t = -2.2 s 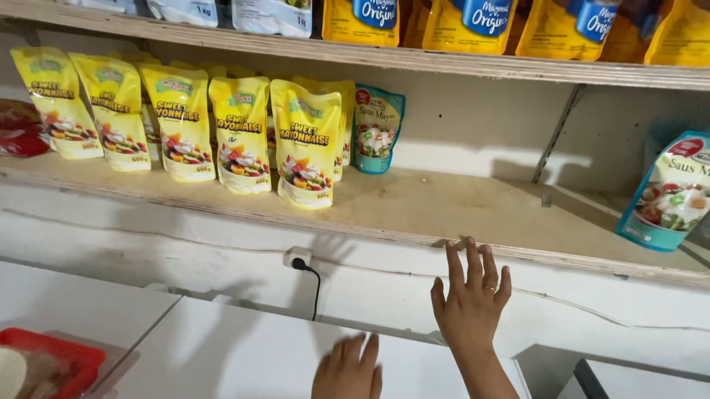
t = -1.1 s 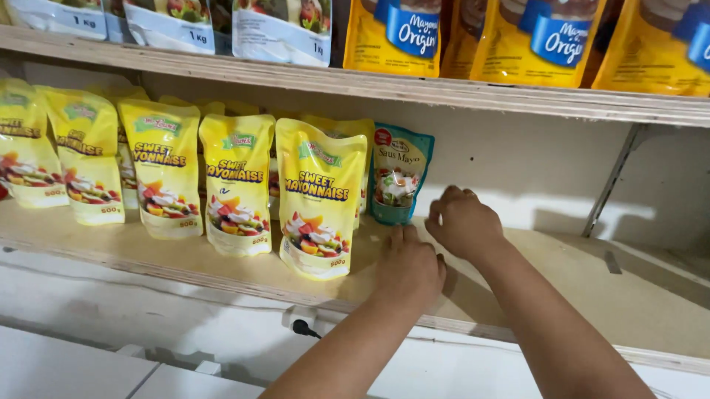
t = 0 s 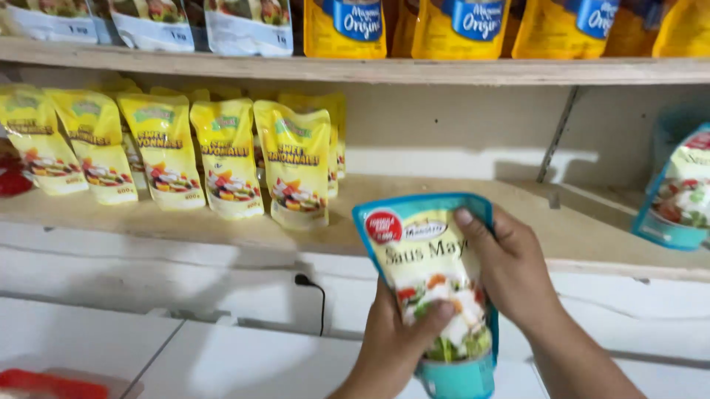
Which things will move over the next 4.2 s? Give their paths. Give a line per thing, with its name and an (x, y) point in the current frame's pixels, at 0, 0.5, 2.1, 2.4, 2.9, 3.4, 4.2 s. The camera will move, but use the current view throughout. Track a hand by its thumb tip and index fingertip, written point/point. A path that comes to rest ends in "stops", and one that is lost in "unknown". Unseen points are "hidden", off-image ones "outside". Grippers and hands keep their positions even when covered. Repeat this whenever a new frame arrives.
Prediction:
teal Saus Mayo pouch: (435, 290) outside hidden hidden hidden outside outside
teal Saus Mayo pouch: (679, 191) (679, 191) (679, 191) (688, 177) outside outside outside
left hand: (448, 309)/(429, 268) outside (641, 373)/(664, 343) (677, 211)/(642, 199) (704, 260)/(650, 240) outside outside
right hand: (463, 220)/(446, 232) outside (691, 313)/outside (657, 196)/outside (693, 266)/outside outside outside

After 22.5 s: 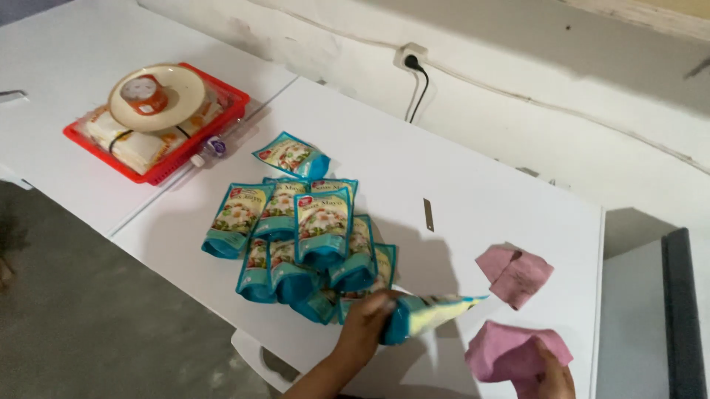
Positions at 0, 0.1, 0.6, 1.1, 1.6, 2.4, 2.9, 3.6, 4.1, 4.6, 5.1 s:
teal Saus Mayo pouch: (427, 315) (431, 341) (436, 346) (439, 334) (439, 337) (433, 338) (443, 344) (432, 345) (426, 352) (433, 346) (432, 338)
pink cleaning cloth: (515, 350) (532, 361) (530, 351) (450, 358) (432, 364) (431, 339) (412, 340) (483, 311) (464, 305) (429, 331) (458, 373)
left hand: (389, 310)/(396, 315) (416, 354)/(428, 345) (390, 388)/(394, 376) (413, 391)/(401, 374) (406, 388)/(406, 384) (404, 378)/(398, 388) (405, 372)/(398, 385) (392, 344)/(395, 365) (393, 351)/(400, 358) (380, 343)/(405, 352) (389, 342)/(408, 361)
right hand: (543, 348)/(525, 338) (555, 359)/(541, 347) (510, 361)/(524, 345) (437, 380)/(431, 367) (435, 370)/(433, 366) (432, 353)/(432, 343) (411, 363)/(397, 343) (524, 325)/(499, 307) (443, 321)/(448, 330) (399, 362)/(403, 368) (512, 366)/(482, 345)

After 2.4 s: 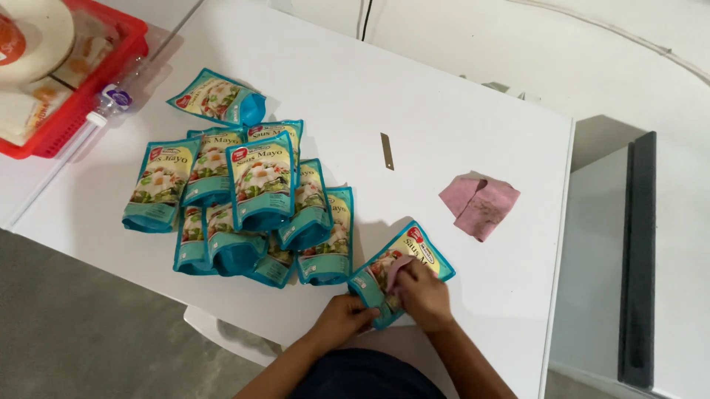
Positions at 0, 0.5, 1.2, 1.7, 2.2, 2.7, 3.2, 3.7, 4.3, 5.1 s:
teal Saus Mayo pouch: (399, 273) (410, 276) (398, 281) (393, 288) (399, 282) (398, 273) (422, 266) (416, 270) (410, 271) (410, 277)
pink cleaning cloth: (398, 273) (377, 281) (445, 241) (426, 237) (393, 270) (425, 304) (488, 291) (516, 276) (423, 282) (507, 254)
left hand: (374, 316)/(369, 325) (374, 311)/(370, 322) (358, 289)/(364, 307) (361, 293)/(368, 298) (345, 290)/(373, 292) (356, 285)/(377, 299) (379, 304)/(391, 296) (391, 307)/(384, 301) (380, 308)/(383, 300) (377, 288)/(374, 301)
right hand: (400, 285)/(399, 276) (378, 304)/(361, 287) (486, 250)/(462, 234) (406, 257)/(412, 265) (365, 306)/(370, 310) (476, 289)/(447, 273) (541, 286)/(516, 277) (507, 291)/(511, 274) (398, 324)/(407, 294) (502, 270)/(493, 263)

